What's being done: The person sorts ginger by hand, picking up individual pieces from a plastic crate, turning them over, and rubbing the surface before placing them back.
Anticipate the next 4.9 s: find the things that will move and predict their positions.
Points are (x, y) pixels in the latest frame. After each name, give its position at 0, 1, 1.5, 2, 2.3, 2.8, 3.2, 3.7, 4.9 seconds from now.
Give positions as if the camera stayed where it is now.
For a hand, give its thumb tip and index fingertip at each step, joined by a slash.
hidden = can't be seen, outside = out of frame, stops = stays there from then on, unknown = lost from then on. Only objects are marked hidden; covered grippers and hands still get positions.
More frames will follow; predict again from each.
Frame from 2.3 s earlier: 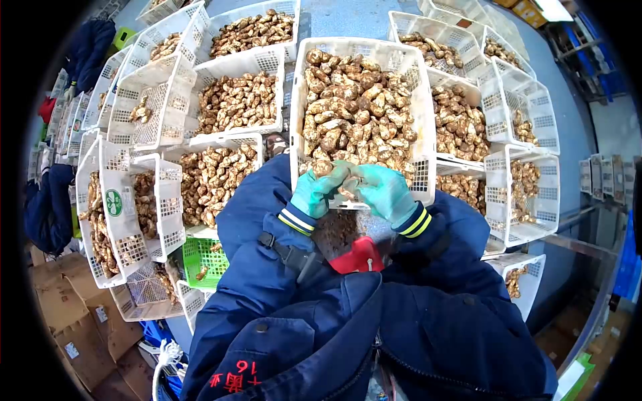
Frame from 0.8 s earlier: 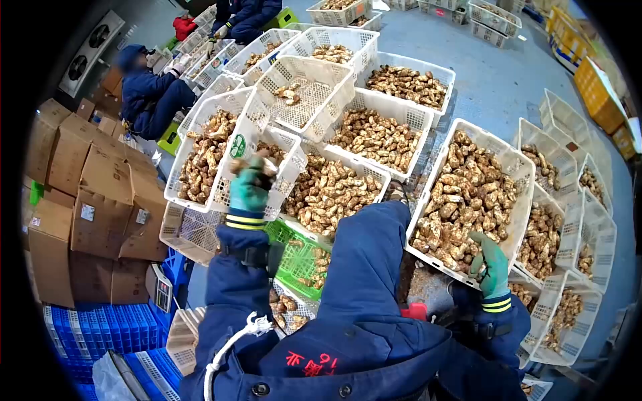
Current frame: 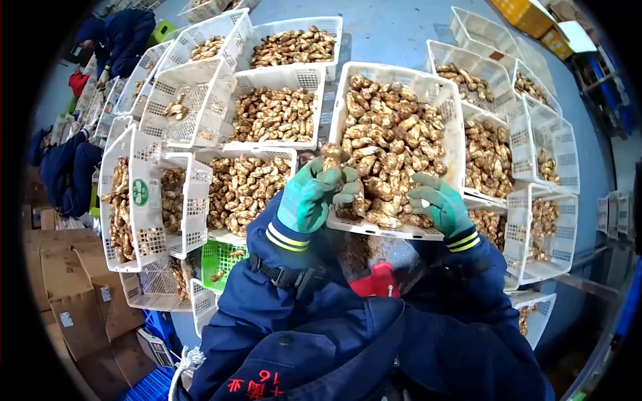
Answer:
round-headed ginger piece: (332, 158) (352, 137) hidden hidden hidden hidden hidden hidden hidden
pale thick ginger piece: hidden hidden hidden hidden (407, 129) (415, 128) (409, 132) (405, 181) (333, 168)
left hand: (330, 170)/(344, 157) (354, 134)/(362, 133) (377, 202)/(388, 204) (384, 206)/(396, 206) (388, 208)/(398, 205) (388, 211)/(394, 210) (389, 212)/(394, 212) (389, 196)/(406, 205) (350, 184)/(364, 180)
right hand: (424, 195)/(417, 179) (429, 189)/(423, 170) (424, 187)/(424, 175) (408, 127)/(416, 109) (405, 130)/(415, 125) (411, 133)/(414, 129) (411, 139)/(415, 125) (409, 198)/(400, 178) (405, 171)/(398, 160)

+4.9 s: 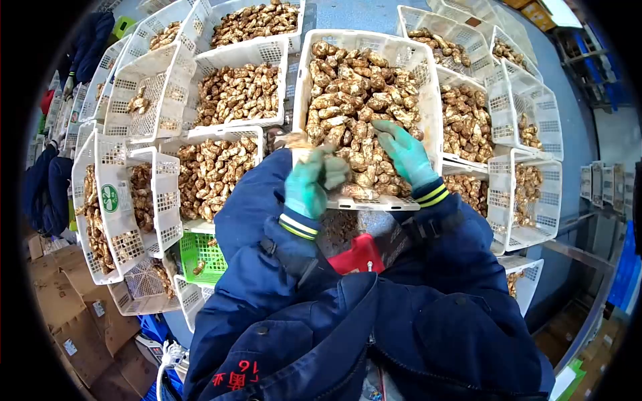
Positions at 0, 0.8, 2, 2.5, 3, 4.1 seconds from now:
long pale ginger piece: hidden (344, 122) (347, 98) hidden hidden hidden
slender mottled ginger piece: hidden hidden hidden (350, 120) (363, 154) (354, 164)
left hand: (316, 159)/(333, 153) (330, 153)/(327, 142) (313, 148)/(334, 151) (328, 154)/(348, 157) (335, 152)/(355, 165) (341, 162)/(360, 171)
right hand: (377, 139)/(369, 128) (365, 131)/(356, 120) (352, 113)/(352, 117) (347, 127)/(359, 117) (376, 156)/(363, 137) (366, 154)/(353, 139)

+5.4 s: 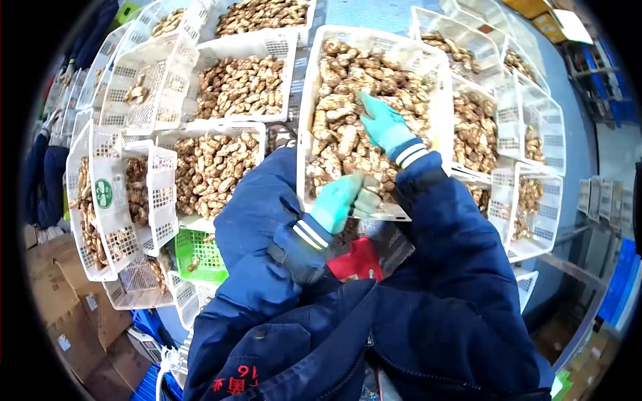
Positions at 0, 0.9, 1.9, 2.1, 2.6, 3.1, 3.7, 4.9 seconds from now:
slender pale ginger piece: hidden (379, 165) (320, 157) (330, 156) hidden hidden hidden hidden
plump ginger piece: hidden hidden hidden hidden (348, 114) (353, 142) (359, 171) (354, 186)
left hand: (357, 173)/(374, 185) (362, 174)/(369, 162) (357, 245)/(377, 228) (360, 242)/(380, 229) (361, 243)/(378, 226) (374, 220)/(374, 217) (349, 177)/(363, 170) (324, 160)/(360, 155)
right hand: (363, 114)/(361, 94) (390, 163)/(375, 150) (324, 165)/(329, 151) (339, 163)/(340, 160) (345, 118)/(349, 105) (362, 133)/(361, 124) (393, 169)/(390, 147) (364, 193)/(372, 162)

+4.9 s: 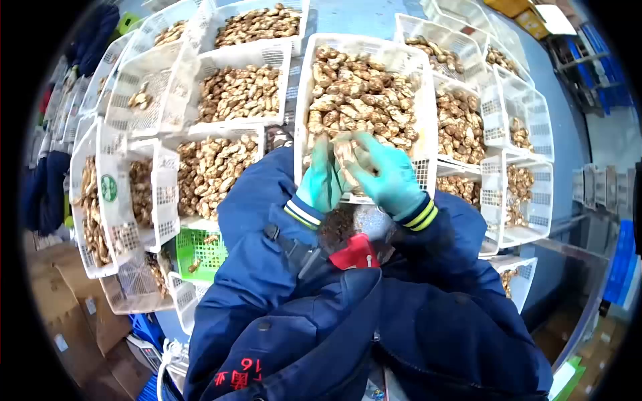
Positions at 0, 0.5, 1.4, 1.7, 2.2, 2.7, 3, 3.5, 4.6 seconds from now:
plump ginger piece: (346, 160) (313, 181) (376, 152) hidden hidden hidden hidden hidden hidden
pale tapered ginger piece: hidden hidden hidden hidden (357, 105) (354, 109) (374, 132) (364, 144) (372, 153)
left hand: (319, 138)/(350, 137) (265, 156)/(331, 145) (334, 138)/(358, 141) (328, 141)/(353, 148) (335, 141)/(360, 152) (336, 142)/(358, 152) (338, 140)/(356, 148) (362, 163)/(355, 154) (362, 159)/(376, 189)
right hand: (355, 163)/(361, 138) (377, 181)/(376, 167) (384, 156)/(382, 141) (475, 133)/(460, 123) (354, 114)/(368, 93) (351, 116)/(363, 110) (379, 137)/(374, 102) (378, 165)/(370, 150) (379, 163)/(369, 167)

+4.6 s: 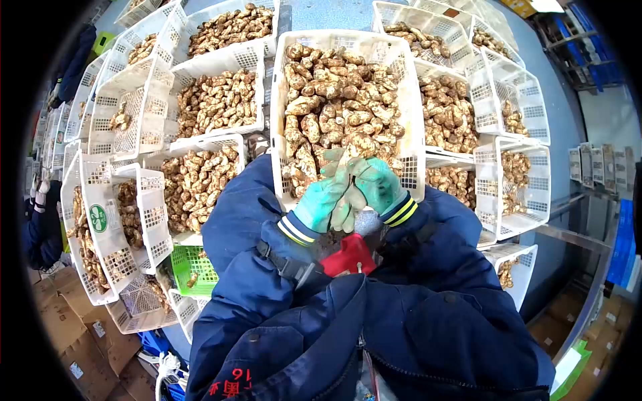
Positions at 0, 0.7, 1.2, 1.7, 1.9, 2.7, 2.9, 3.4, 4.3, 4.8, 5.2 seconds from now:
pale tapered ginger piece: (349, 162) (405, 155) (404, 157) (400, 139) (400, 139) hidden hidden hidden hidden hidden hidden
large bulbous ginger piece: hidden hidden hidden hidden hidden hidden hidden hidden (343, 158) (351, 171) (346, 185)
left hand: (337, 171)/(356, 201) (367, 235)/(374, 226) (356, 235)/(367, 230) (368, 223)/(372, 220) (367, 225)/(371, 220) (346, 231)/(370, 214) (361, 211)/(369, 209) (346, 216)/(362, 198) (342, 170)/(334, 143) (305, 156)/(319, 161) (335, 173)/(329, 166)
right hand: (357, 174)/(347, 178) (418, 145)/(401, 140) (414, 149)/(385, 140) (394, 145)/(407, 145) (394, 147)/(407, 153) (372, 117)/(381, 108) (377, 120)/(384, 111) (320, 97)/(325, 78) (372, 161)/(358, 144) (365, 169)/(368, 172) (347, 188)/(334, 168)

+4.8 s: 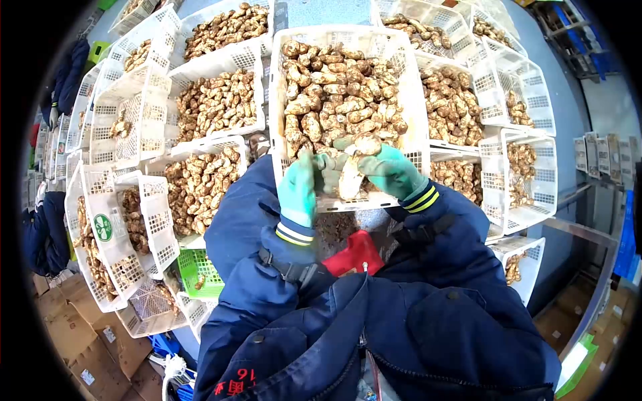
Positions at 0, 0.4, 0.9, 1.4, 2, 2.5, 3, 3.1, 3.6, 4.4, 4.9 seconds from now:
large bulbous ginger piece: (353, 171) (349, 186) (392, 156) (362, 156) (392, 144) (389, 151) (434, 81) (434, 69) hidden hidden hidden
left hand: (306, 157)/(320, 162) (337, 174)/(331, 168) (369, 218)/(373, 188) (349, 181)/(369, 187) (374, 211)/(381, 208) (369, 207)/(376, 211) (364, 204)/(370, 199) (363, 204)/(370, 199) (361, 217)/(372, 200) (327, 158)/(363, 170) (345, 172)/(351, 168)
right hand: (368, 169)/(371, 173) (350, 190)/(336, 170) (394, 167)/(383, 128) (374, 168)/(345, 143) (396, 138)/(378, 133) (398, 139)/(371, 131) (437, 72)/(431, 71) (443, 61)/(437, 62) (319, 103)/(318, 85) (370, 145)/(349, 134) (351, 169)/(339, 155)

